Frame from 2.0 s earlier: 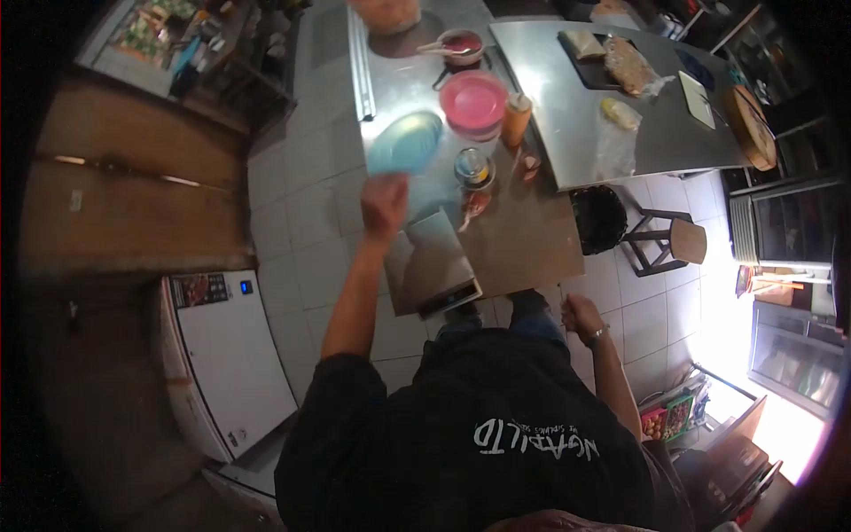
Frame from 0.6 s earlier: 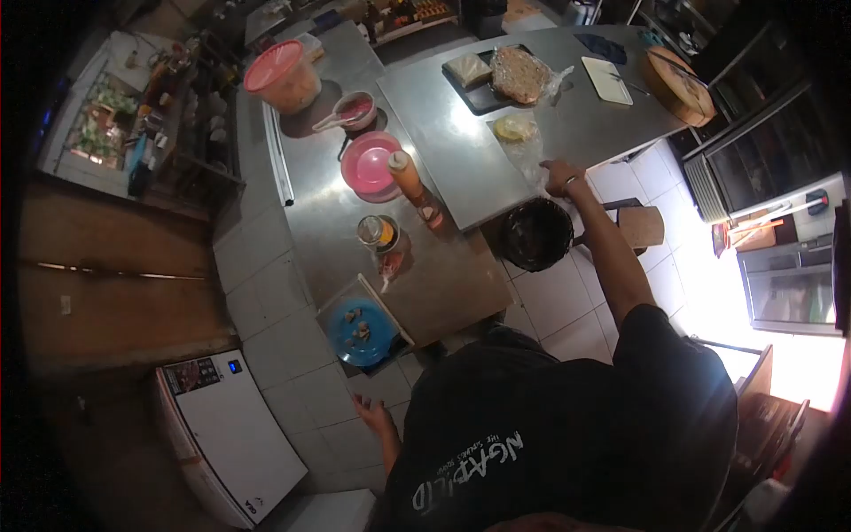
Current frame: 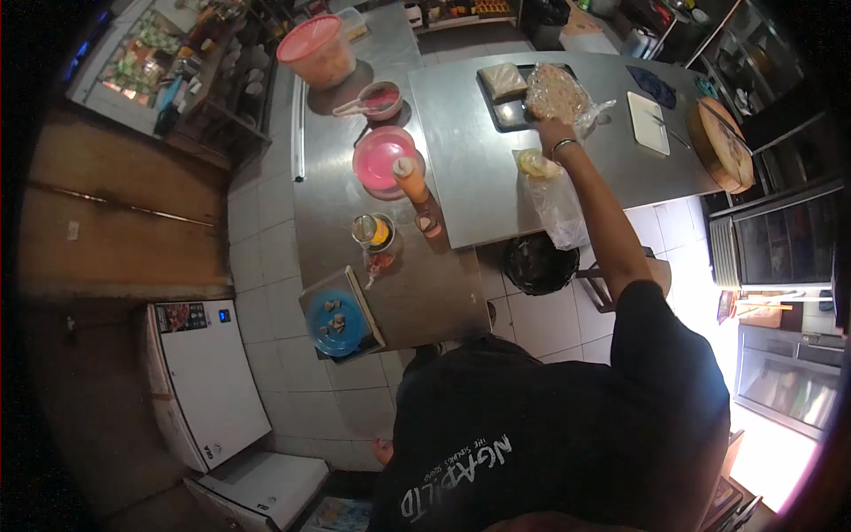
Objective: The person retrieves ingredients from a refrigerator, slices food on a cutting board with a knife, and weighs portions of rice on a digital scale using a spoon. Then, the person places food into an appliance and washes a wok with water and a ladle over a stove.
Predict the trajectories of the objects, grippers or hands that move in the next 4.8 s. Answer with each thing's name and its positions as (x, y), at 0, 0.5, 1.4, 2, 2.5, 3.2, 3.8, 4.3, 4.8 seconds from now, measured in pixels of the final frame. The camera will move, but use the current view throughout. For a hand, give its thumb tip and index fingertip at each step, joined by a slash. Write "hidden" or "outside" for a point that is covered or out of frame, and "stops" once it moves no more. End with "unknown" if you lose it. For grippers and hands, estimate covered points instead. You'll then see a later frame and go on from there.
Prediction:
clear plastic bag with yellow food: (544, 180) (534, 177) (503, 108) (504, 117) stops
left hand: (387, 437)/(372, 431) (395, 433)/(378, 426) (363, 405)/(345, 400) (342, 345)/(301, 333) (372, 376)/(355, 350) (372, 375)/(364, 355) (417, 403)/(419, 377) (467, 440)/(481, 417) (440, 450)/(434, 439)
right hand: (545, 145)/(538, 125) (536, 184)/(534, 152) (488, 123)/(501, 97) (462, 334)/(464, 318) (498, 425)/(507, 416) (484, 476)/(473, 472) outside outside outside

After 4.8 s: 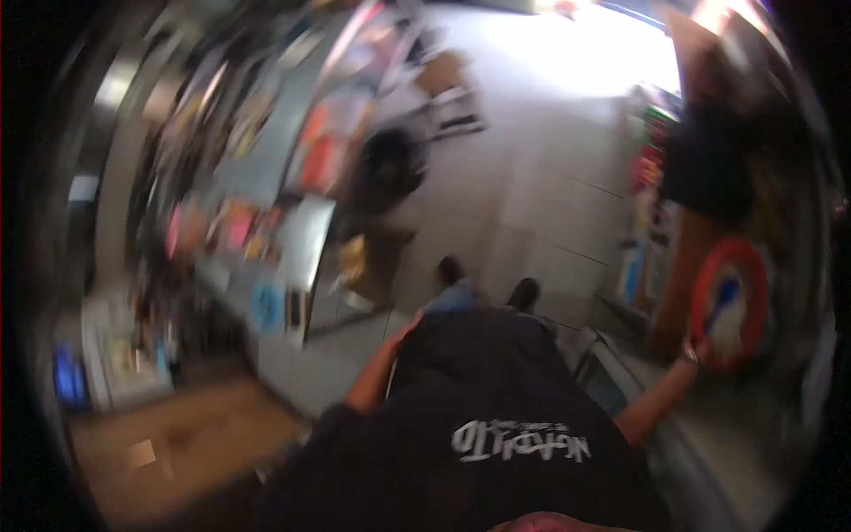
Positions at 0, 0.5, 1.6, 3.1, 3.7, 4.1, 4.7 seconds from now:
checkered cloth: (753, 324) (732, 327) hidden hidden hidden hidden hidden
red colander of rice: (729, 303) (646, 246) (307, 422) (278, 389) (247, 360) (262, 368) (269, 376)
blue rice spoon: (723, 299) (645, 240) (312, 420) (291, 377) (238, 323) (257, 295) (249, 294)
left hand: (422, 312)/(429, 317) (405, 338)/(406, 344) (350, 443)/(347, 439) (315, 407)/(312, 402) (273, 378)/(273, 372) (292, 385)/(291, 381) (302, 392)/(304, 388)
right hand: (707, 333)/(703, 325) (646, 306)/(645, 299) (307, 403)/(305, 402) (278, 363)/(282, 358) (231, 314)/(234, 308) (253, 288)/(255, 285) (248, 283)/(245, 290)

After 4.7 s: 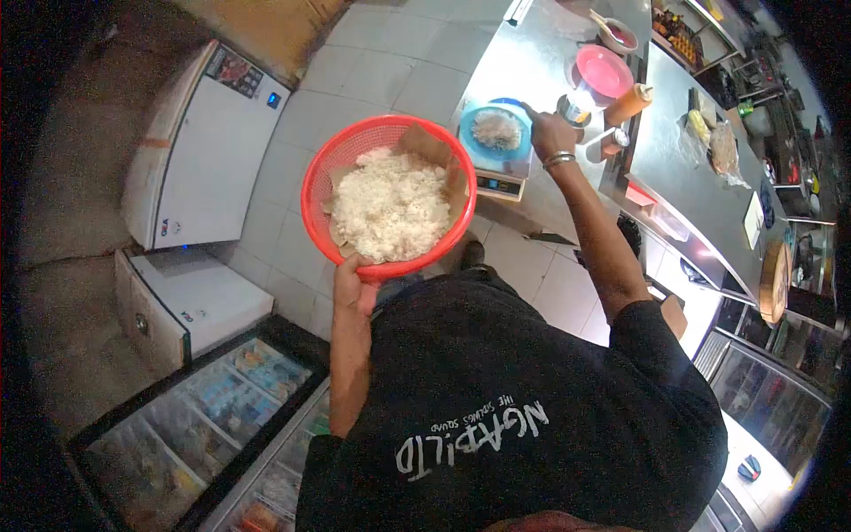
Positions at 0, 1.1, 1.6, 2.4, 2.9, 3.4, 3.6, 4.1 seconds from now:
red colander of rice: (388, 197) (385, 214) (409, 209) (414, 193) (410, 186) (394, 204) (390, 209) (390, 213)
blue rice spoon: (513, 104) (406, 213) (402, 196) (442, 192) (499, 114) (517, 120) (520, 102) (518, 84)
left hand: (368, 255)/(369, 230) (365, 281)/(366, 259) (382, 277)/(377, 249) (384, 257)/(386, 232) (382, 243)/(384, 215) (372, 268)/(372, 241) (370, 273)/(369, 250) (371, 278)/(372, 257)
right hand: (534, 115)/(522, 101) (434, 215)/(434, 216) (438, 206)/(436, 200) (468, 184)/(462, 177) (522, 119)/(522, 117) (529, 128)/(525, 119) (537, 119)/(529, 107) (541, 101)/(532, 84)

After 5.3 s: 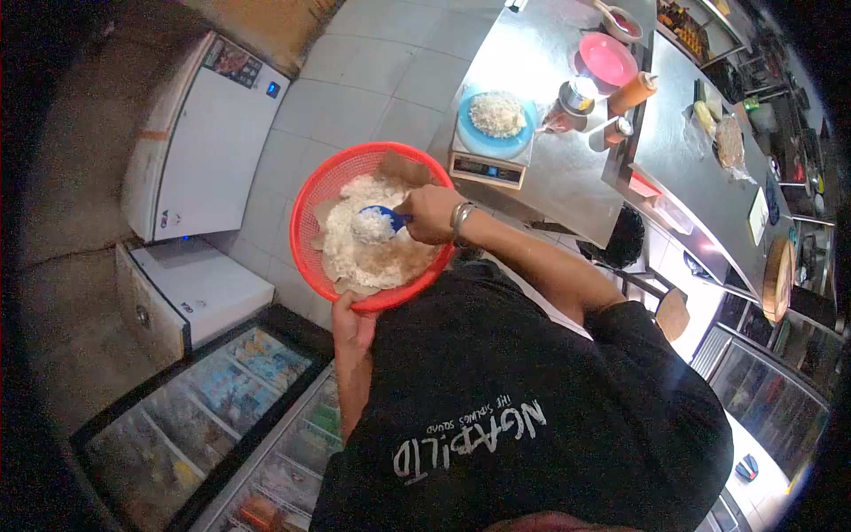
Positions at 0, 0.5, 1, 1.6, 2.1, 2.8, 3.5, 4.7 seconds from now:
red colander of rice: (375, 226) (387, 214) (380, 219) (371, 224) (370, 228) (383, 226) (404, 189) (375, 202)
blue rice spoon: (386, 219) (468, 130) (510, 99) (523, 82) (517, 79) (390, 250) (446, 158) (529, 82)
left hand: (359, 292)/(363, 266) (364, 280)/(370, 256) (360, 283)/(361, 256) (355, 286)/(358, 263) (354, 289)/(355, 266) (363, 293)/(355, 267) (368, 256)/(376, 232) (360, 268)/(359, 241)
right hand: (417, 217)/(407, 213) (496, 139)/(485, 127) (532, 111)/(523, 103) (544, 96)/(536, 81) (538, 93)/(530, 77) (415, 244)/(415, 240) (478, 167)/(468, 153) (549, 96)/(540, 81)

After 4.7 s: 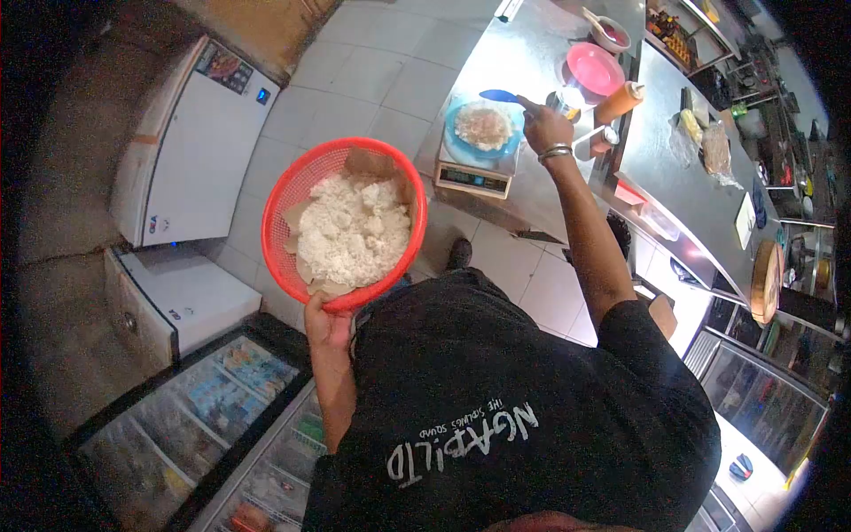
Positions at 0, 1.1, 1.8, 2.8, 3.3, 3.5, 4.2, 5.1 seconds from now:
red colander of rice: (344, 223) (342, 225) (384, 213) (416, 195) (391, 197) (394, 194) (492, 308) (413, 471)
blue rice spoon: (503, 96) (503, 91) (361, 231) (465, 151) (491, 109) (501, 104) outside outside
left hand: (329, 290)/(330, 263) (321, 292)/(320, 265) (343, 292)/(332, 263) (353, 265)/(363, 242) (324, 259)/(333, 227) (323, 261)/(335, 231) (414, 440)/(437, 428) outside
right hand: (524, 110)/(515, 94) (531, 107)/(521, 91) (376, 229)/(365, 226) (480, 174)/(475, 156) (513, 136)/(503, 114) (513, 160)/(514, 128) (462, 528)/(471, 531) outside

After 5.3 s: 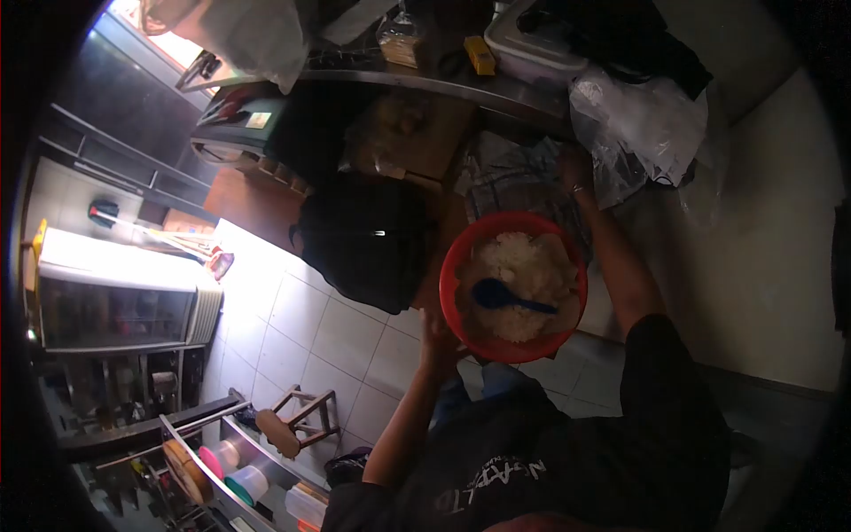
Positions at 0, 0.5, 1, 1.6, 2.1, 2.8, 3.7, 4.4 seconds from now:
checkered cloth: (516, 173) (509, 166) (555, 179) (505, 287) (513, 266) hidden hidden hidden
red colander of rice: (513, 287) (529, 310) (529, 310) (529, 310) (529, 310) hidden hidden hidden
left hand: (436, 317)/(453, 305) (495, 186)/(491, 167) (490, 158)/(491, 153) (451, 331)/(451, 318) (453, 338)/(430, 317) (468, 499)/(460, 490) (508, 492)/(514, 474) (551, 472)/(555, 464)
right hand: (560, 158)/(562, 152) (537, 152)/(540, 139) (627, 209)/(633, 193) (570, 350)/(572, 328) (527, 347)/(534, 336) (362, 288)/(367, 303) (336, 368)/(326, 360) outside

